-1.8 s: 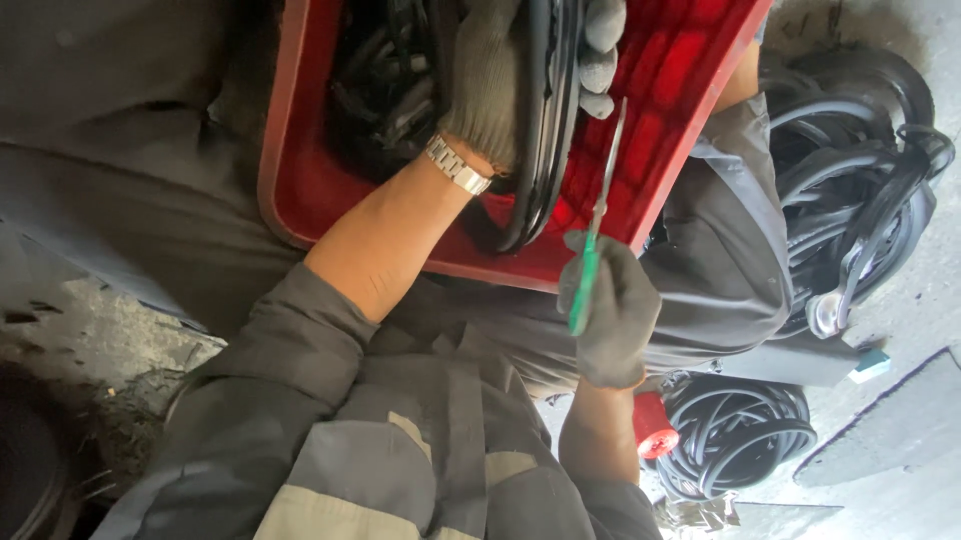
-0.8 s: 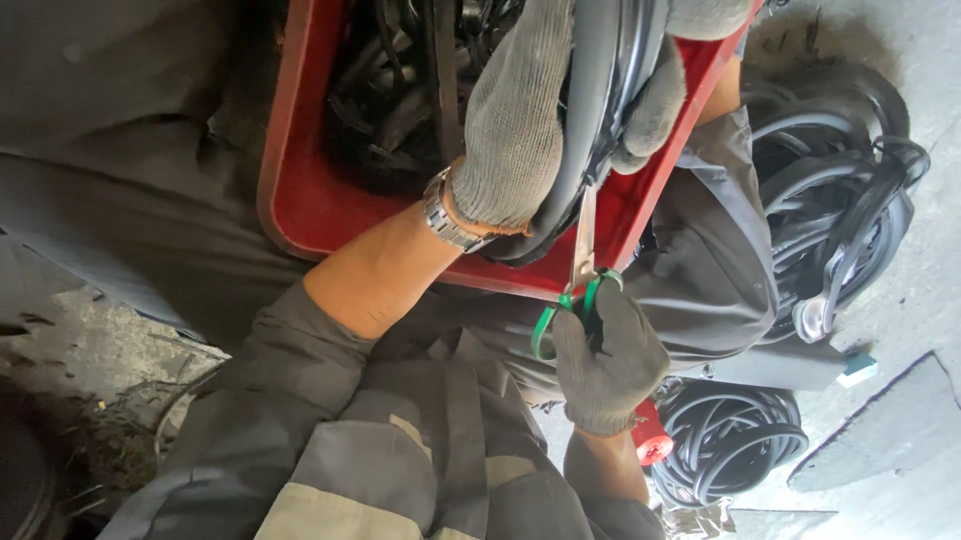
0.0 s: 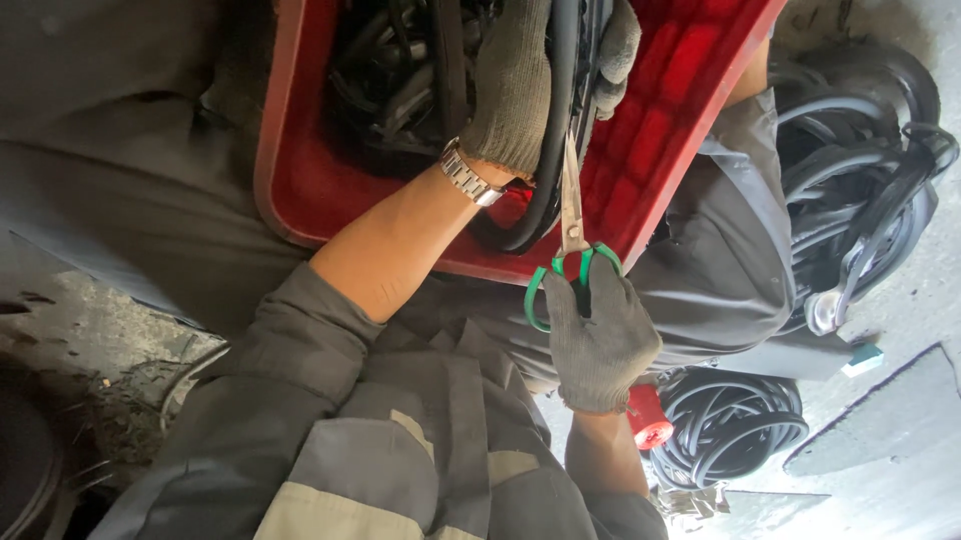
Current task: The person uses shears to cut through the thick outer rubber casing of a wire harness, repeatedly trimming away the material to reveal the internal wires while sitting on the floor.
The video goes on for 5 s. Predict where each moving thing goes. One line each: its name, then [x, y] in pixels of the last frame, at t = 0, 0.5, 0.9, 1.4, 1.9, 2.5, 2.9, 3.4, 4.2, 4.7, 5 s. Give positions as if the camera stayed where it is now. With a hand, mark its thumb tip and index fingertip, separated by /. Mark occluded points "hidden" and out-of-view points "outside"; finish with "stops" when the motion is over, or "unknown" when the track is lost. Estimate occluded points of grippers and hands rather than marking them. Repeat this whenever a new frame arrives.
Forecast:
green-handled shears: [574, 235] [572, 222] [573, 216] [574, 205] [579, 188] [577, 173] [578, 169] [578, 164] [578, 166] [582, 174] [580, 153]
black rubber casing loop: [571, 90] [568, 89] [566, 88] [564, 86] [562, 85] [556, 79] [558, 76] [558, 77] [566, 73] [571, 67] [573, 65]
left hand: outside/[607, 32] outside/[594, 37] outside/[600, 36] outside/[598, 34] outside/[596, 44] [551, 18]/[583, 45] [549, 26]/[577, 42] [551, 22]/[581, 35] [551, 6]/[599, 50] [575, 16]/[619, 68] [558, 32]/[552, 2]
right hand: [549, 272]/[585, 255] [544, 257]/[579, 250] [542, 252]/[581, 243] [550, 242]/[584, 231] [554, 231]/[591, 222] [553, 222]/[597, 208] [554, 217]/[601, 201] [554, 213]/[598, 197] [554, 206]/[596, 192] [561, 214]/[595, 196] [552, 198]/[599, 182]

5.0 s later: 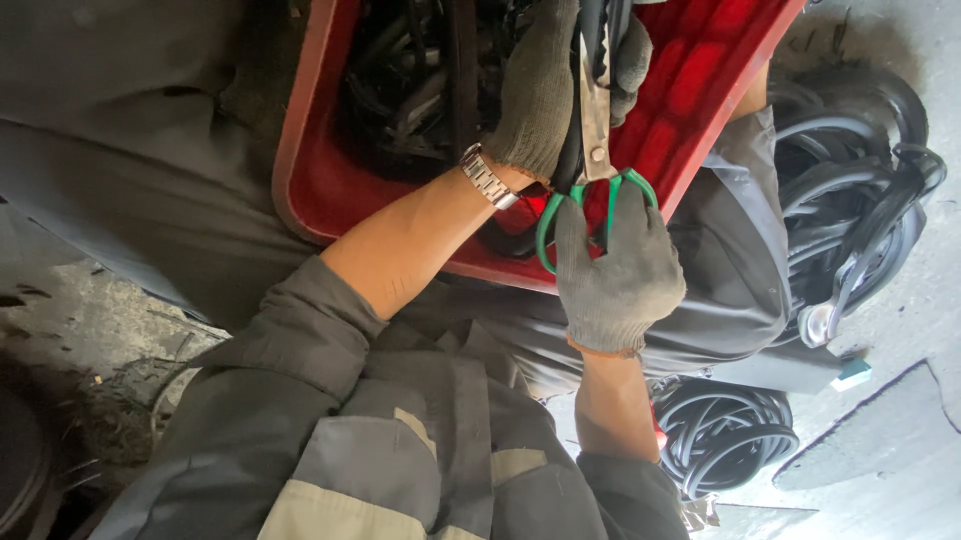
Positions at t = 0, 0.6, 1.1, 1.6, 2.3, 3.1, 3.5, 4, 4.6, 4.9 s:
green-handled shears: [598, 158] [606, 203] [608, 187] [614, 169] [618, 172] [638, 129] [652, 104] [716, 72] [652, 156] [662, 207]
black rubber casing loop: [586, 75] [594, 80] [597, 85] [598, 86] [599, 87] [608, 84] [613, 82] [611, 89] [613, 84] [667, 85]
left hand: [573, 42]/[569, 13] outside/[631, 63] [583, 5]/[629, 70] [583, 30]/[618, 57] [586, 26]/[617, 56] [590, 41]/[619, 56] [611, 57]/[613, 17] outside/[677, 31] outside/[655, 19] outside
right hand: [568, 201]/[615, 187] [581, 239]/[613, 226] [582, 229]/[614, 221] [586, 214]/[629, 199] [587, 213]/[631, 200] [608, 181]/[653, 176] [627, 162]/[672, 155] [734, 124]/[698, 123] [588, 222]/[609, 196] [579, 261]/[605, 216]

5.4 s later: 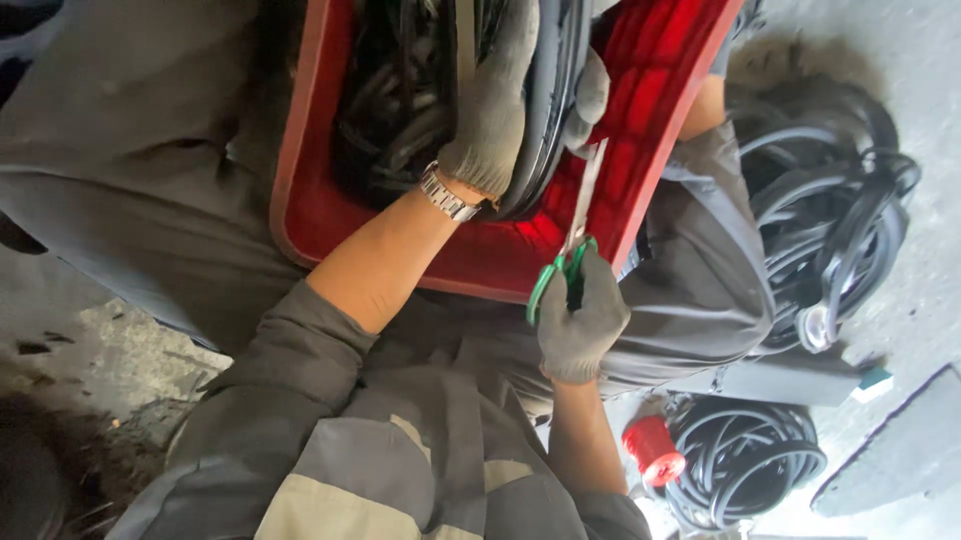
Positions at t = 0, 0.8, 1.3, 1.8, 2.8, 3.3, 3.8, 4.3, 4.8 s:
green-handled shears: [577, 235] [541, 218] [547, 207] [549, 196] [542, 219] [533, 220] [536, 212] [541, 205] [542, 194]
black rubber casing loop: [553, 83] [537, 94] stops
left hand: outside/[593, 61] [506, 20]/[554, 57] [519, 24]/[564, 61] [519, 28]/[567, 64] [508, 4]/[560, 50] [496, 29]/[532, 55] [497, 39]/[530, 64] [509, 48]/[530, 66] [527, 59]/[534, 65]
right hand: [562, 264]/[577, 242] [523, 248]/[552, 236] [526, 236]/[556, 230] [528, 228]/[563, 212] [533, 251]/[550, 238] [519, 249]/[544, 236] [518, 238]/[549, 232] [523, 235]/[555, 219] [522, 226]/[554, 211]

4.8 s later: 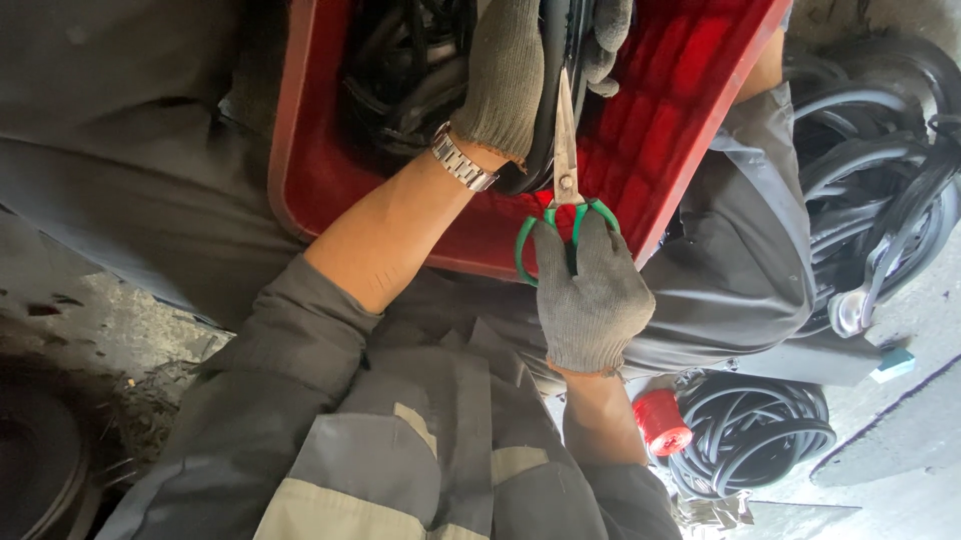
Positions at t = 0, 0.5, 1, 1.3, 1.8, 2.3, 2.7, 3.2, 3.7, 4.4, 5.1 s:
green-handled shears: [566, 185] [570, 173] [639, 189] [582, 223] [579, 179] [586, 179] [592, 182] [610, 201] [596, 220] [598, 200] [607, 179]
black rubber casing loop: [560, 66] [562, 68] [562, 73] [571, 74] [594, 72] [591, 78] [612, 78] [637, 82] [612, 86] [604, 83] [604, 84]
left hand: [555, 25]/[562, 31] [565, 30]/[582, 43] outside/[581, 2] outside/[592, 17] [568, 21]/[624, 50] outside/[634, 57] [602, 49]/[636, 79] [604, 62]/[649, 94] [580, 16]/[651, 69] [579, 16]/[642, 71] [590, 23]/[646, 78]
right hand: [542, 219]/[579, 204] [544, 212]/[580, 212] [635, 229]/[603, 225] [568, 248]/[573, 234] [546, 211]/[584, 200] [559, 209]/[595, 197] [557, 213]/[611, 194] [571, 230]/[604, 229] [571, 249]/[606, 233] [569, 233]/[599, 234] [578, 212]/[609, 219]

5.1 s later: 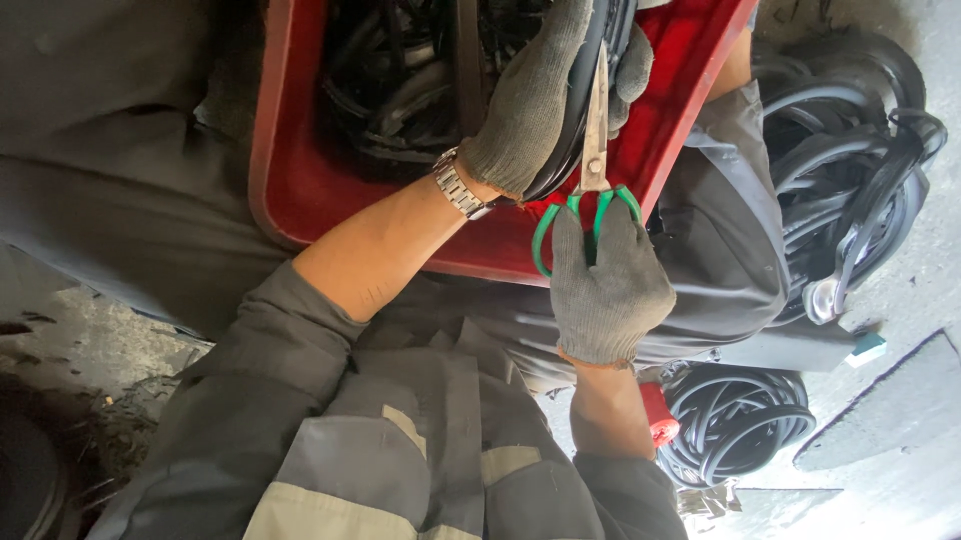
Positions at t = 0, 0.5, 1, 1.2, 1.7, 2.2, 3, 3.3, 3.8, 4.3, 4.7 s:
green-handled shears: [595, 168] [609, 151] [627, 129] [622, 123] [674, 169] [560, 239] [559, 212] [559, 208] [565, 208] [564, 198] [580, 179]
black rubber casing loop: [589, 72] [592, 76] [600, 80] [588, 75] [568, 69] [522, 68] [568, 61] [567, 59] [566, 62] [569, 64] [586, 61]
left hand: [573, 10]/[630, 66] [586, 11]/[637, 65] [593, 13]/[645, 50] outside/[633, 62] outside/[601, 57] outside outside/[601, 7] outside/[594, 8] outside/[583, 18] outside/[602, 13] outside/[617, 51]
right hand: [567, 202]/[598, 209] [578, 194]/[615, 194] [595, 178]/[632, 177] [605, 177]/[634, 171] [681, 227]/[632, 225] [554, 275]/[559, 260] [542, 247]/[561, 236] [540, 245]/[562, 225] [544, 240]/[572, 224] [544, 229]/[573, 218] [559, 210]/[590, 205]

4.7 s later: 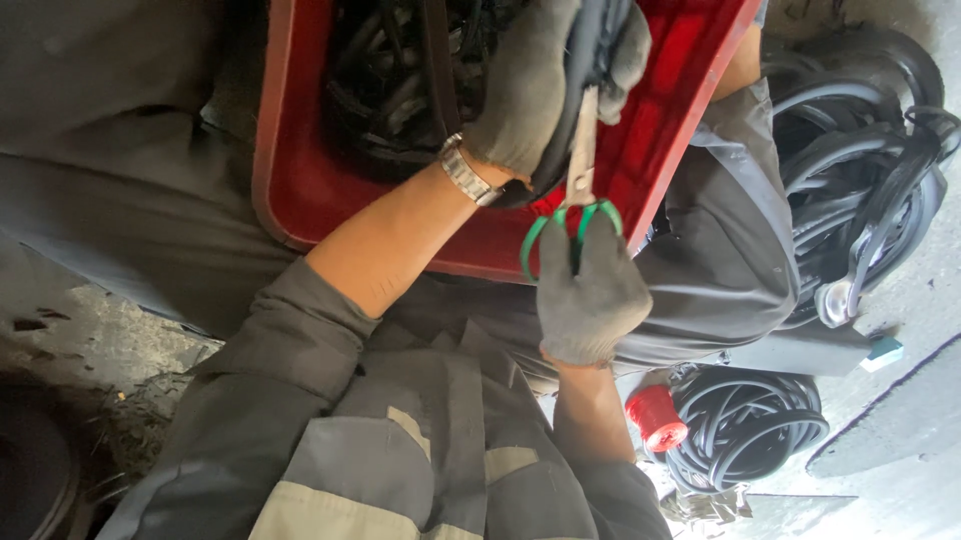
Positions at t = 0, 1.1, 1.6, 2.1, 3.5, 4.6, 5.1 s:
green-handled shears: [580, 185] [570, 207] [569, 195] [577, 204] [574, 178] [578, 155] [582, 143]
left hand: outside/[614, 58] outside/[603, 22] outside/[604, 32] outside/[612, 42] outside/[610, 48] outside/[602, 48] [564, 8]/[607, 48]
right hand: [559, 216]/[589, 211] [553, 241]/[581, 221] [549, 225]/[575, 224] [559, 233]/[586, 218] [554, 210]/[582, 205] [554, 196]/[588, 181] [545, 183]/[590, 177]

